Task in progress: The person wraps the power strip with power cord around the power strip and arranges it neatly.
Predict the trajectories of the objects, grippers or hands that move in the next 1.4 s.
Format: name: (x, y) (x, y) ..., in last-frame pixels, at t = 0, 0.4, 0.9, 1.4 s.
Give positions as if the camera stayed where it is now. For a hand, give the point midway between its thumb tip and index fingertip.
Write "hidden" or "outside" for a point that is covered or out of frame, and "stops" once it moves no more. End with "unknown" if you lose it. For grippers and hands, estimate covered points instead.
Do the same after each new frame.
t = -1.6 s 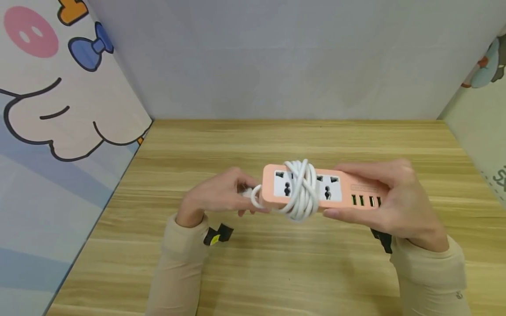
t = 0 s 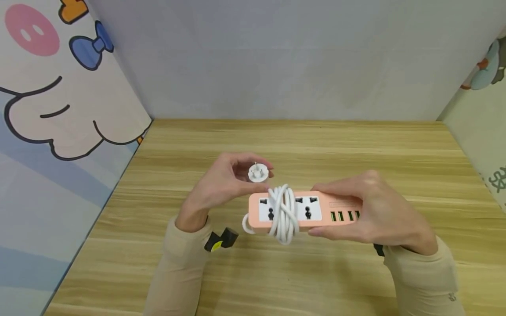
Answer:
left hand: (266, 178) (261, 179) (257, 167) (273, 193)

